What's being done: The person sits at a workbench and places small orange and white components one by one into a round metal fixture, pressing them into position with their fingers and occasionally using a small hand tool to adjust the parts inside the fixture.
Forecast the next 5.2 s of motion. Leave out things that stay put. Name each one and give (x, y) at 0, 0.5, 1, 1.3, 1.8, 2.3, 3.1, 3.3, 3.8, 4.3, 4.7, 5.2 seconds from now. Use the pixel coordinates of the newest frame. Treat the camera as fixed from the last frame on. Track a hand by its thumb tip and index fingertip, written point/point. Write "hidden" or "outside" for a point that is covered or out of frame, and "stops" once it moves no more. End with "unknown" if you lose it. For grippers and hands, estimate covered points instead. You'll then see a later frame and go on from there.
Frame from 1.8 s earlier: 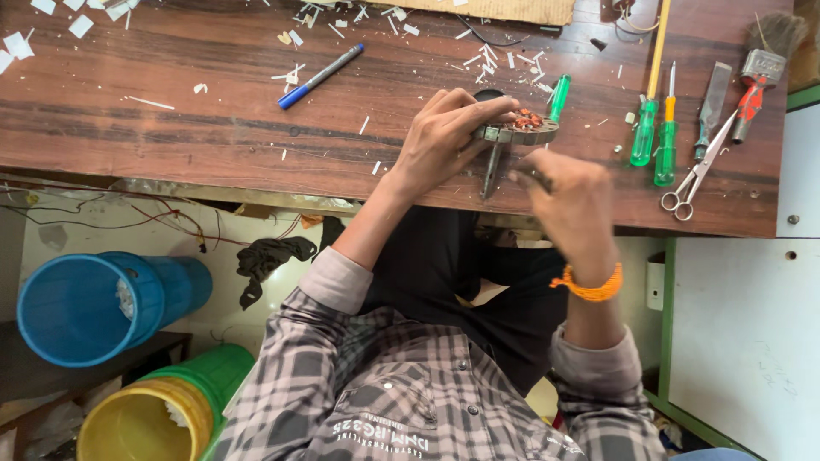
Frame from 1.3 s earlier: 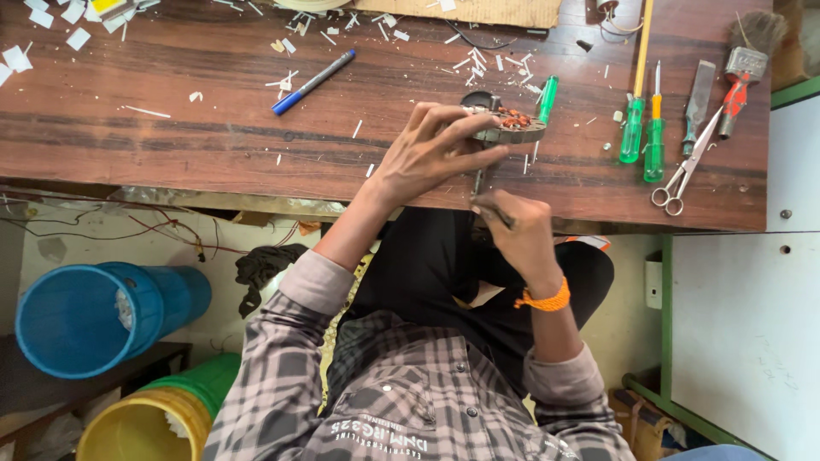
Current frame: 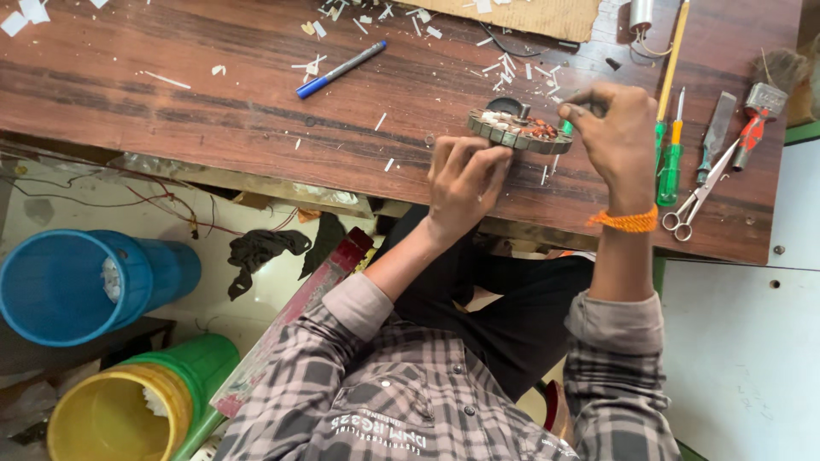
round metal stator with copper coils: (519, 131) (530, 137) (526, 139) (519, 135) (513, 135) (518, 132) (530, 133) (534, 138) (533, 135) (528, 140) (519, 137) (513, 135)
small dark hand tool: (592, 106) (594, 175) (530, 201) (559, 210) (562, 132) (573, 106) (630, 109) (680, 131) (547, 223) (523, 236) (577, 218) (561, 114)
left hand: (508, 155)/(506, 145) (518, 158)/(537, 103) (495, 169)/(529, 162) (493, 173)/(511, 162) (506, 159)/(501, 163) (512, 165)/(508, 166) (521, 168)/(519, 143) (523, 157)/(553, 96) (521, 156)/(541, 103) (485, 172)/(522, 163) (500, 182)/(502, 170) (498, 159)/(498, 160)
right hand: (564, 108)/(570, 103) (562, 171)/(562, 163) (516, 191)/(519, 188) (534, 198)/(536, 188) (528, 119)/(534, 114) (536, 107)/(537, 103) (599, 100)/(598, 97) (640, 117)/(633, 114) (530, 211)/(527, 201) (509, 225)/(519, 228) (550, 204)/(553, 196) (532, 109)/(537, 105)

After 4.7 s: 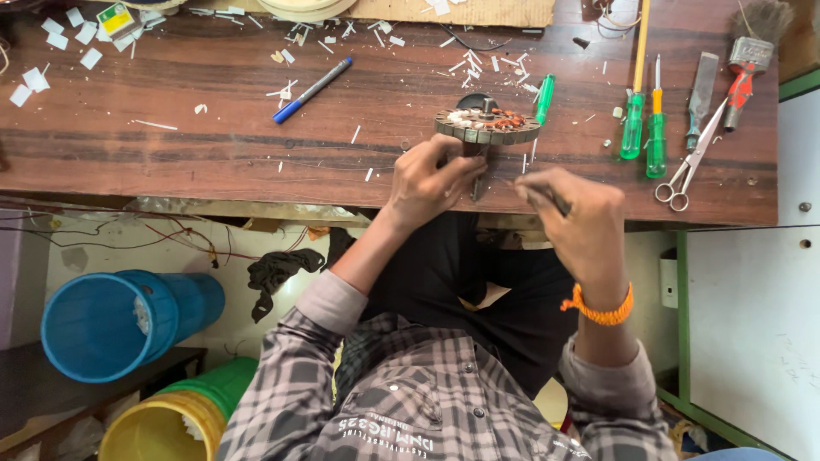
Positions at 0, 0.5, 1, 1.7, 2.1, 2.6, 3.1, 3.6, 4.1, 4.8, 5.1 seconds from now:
small dark hand tool: (552, 197) (525, 97) (558, 89) (536, 86) (546, 81) (571, 77) (557, 168) (508, 199) (549, 216) (529, 105) (542, 88)
left hand: (477, 173)/(475, 161) (474, 150)/(474, 152) (485, 145)/(473, 142) (486, 157)/(485, 144) (495, 150)/(487, 82) (485, 151)/(492, 66) (484, 152)/(485, 37) (477, 150)/(517, 92) (478, 169)/(479, 157) (489, 159)/(480, 164) (494, 145)/(487, 148)
right hand: (523, 187)/(525, 179) (495, 96)/(501, 92) (527, 88)/(532, 82) (502, 82)/(508, 76) (517, 78)/(526, 72) (541, 68)/(546, 65) (524, 159)/(528, 151) (494, 190)/(497, 186) (521, 202)/(524, 193) (496, 103)/(504, 98) (511, 92)/(517, 83)

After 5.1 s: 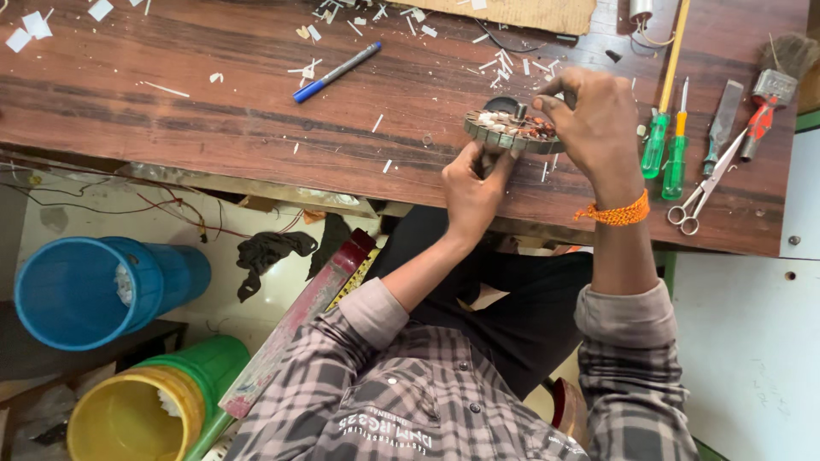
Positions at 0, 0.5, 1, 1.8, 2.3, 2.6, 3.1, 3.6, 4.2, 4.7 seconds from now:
round metal stator with copper coils: (515, 131) (529, 133) (530, 133) (528, 135) (515, 134) (516, 134) (531, 138) (532, 136) (528, 136) (520, 137)
small dark hand tool: (569, 97) (626, 110) (550, 190) (544, 234) (567, 153) (562, 106) (640, 131) (572, 203) (537, 215) (551, 212)
left hand: (514, 150)/(507, 152) (517, 154)/(532, 84) (511, 153)/(540, 123) (494, 173)/(516, 159) (501, 160)/(490, 154) (509, 159)/(495, 158) (519, 154)/(539, 115) (518, 154)/(527, 119) (503, 176)/(520, 167) (504, 176)/(506, 166)
right hand: (537, 97)/(544, 89) (588, 101)/(594, 98) (525, 178)/(529, 168) (518, 219)/(521, 212) (534, 138)/(540, 130) (529, 106)/(536, 102) (599, 120)/(605, 118) (540, 187)/(544, 178) (516, 206)/(518, 201) (527, 203)/(532, 195)

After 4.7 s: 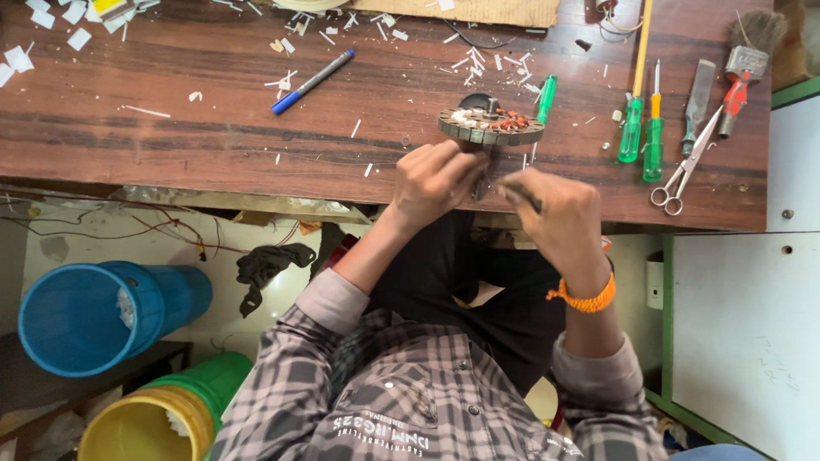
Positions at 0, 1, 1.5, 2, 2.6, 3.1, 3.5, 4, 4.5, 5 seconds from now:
round metal stator with copper coils: (491, 125) (501, 127) (501, 128) (502, 128) (493, 126) (483, 126) (490, 124) (505, 129) stops
small dark hand tool: (527, 197) (595, 105) (560, 164) (513, 187) (547, 196) (527, 110) (545, 96) (606, 112) (533, 187) (517, 206)
left hand: (479, 165)/(480, 155) (493, 155)/(489, 117) (488, 148)/(505, 76) (480, 157)/(509, 139) (478, 161)/(477, 148) (484, 152)/(474, 154) (486, 145)/(472, 151) (494, 148)/(506, 91) (496, 147)/(509, 111) (480, 167)/(496, 158)
right hand: (502, 190)/(507, 182) (562, 96)/(565, 92) (523, 158)/(527, 151) (498, 180)/(500, 175) (514, 185)/(518, 176) (490, 107)/(495, 99) (517, 99)/(518, 96) (565, 105)/(569, 105) (506, 180)/(513, 173) (495, 197)/(498, 192)

